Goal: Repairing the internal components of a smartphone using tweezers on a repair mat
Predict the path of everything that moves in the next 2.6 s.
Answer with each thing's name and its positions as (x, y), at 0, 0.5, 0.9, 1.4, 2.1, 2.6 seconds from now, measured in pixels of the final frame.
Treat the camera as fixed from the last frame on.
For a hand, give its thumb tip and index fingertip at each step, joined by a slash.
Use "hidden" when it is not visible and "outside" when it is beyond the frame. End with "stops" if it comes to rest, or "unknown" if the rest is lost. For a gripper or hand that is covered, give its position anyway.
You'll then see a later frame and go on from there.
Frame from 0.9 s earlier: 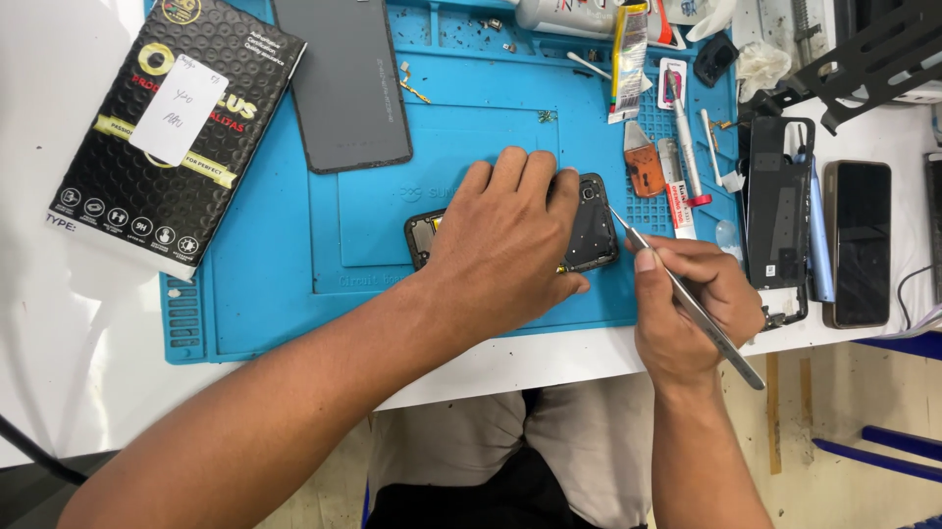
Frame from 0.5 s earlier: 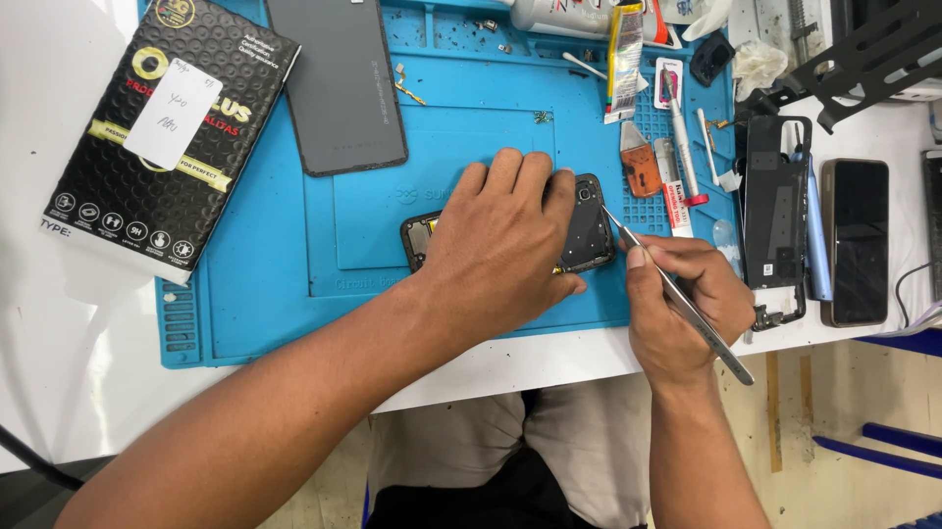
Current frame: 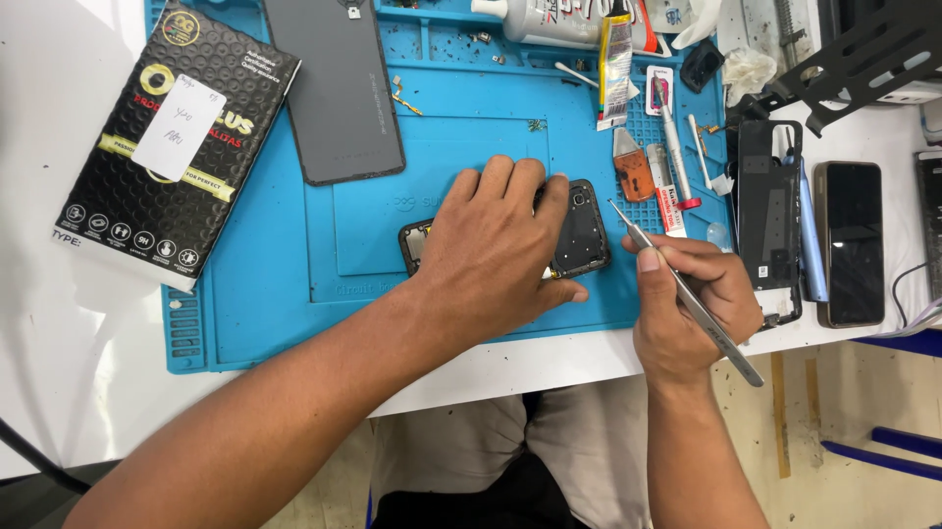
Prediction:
metal tweezers: (687, 295) (703, 312) (686, 298) (671, 301) stops
left hand: (579, 297)/(555, 184) (598, 227)/(581, 251) (598, 232)/(556, 246) (588, 241)/(541, 251) stops
right hand: (651, 248)/(661, 261) (651, 278)/(661, 280) (644, 248)/(654, 260) (634, 250)/(645, 272) (640, 249)/(651, 265) (637, 245)/(649, 262)

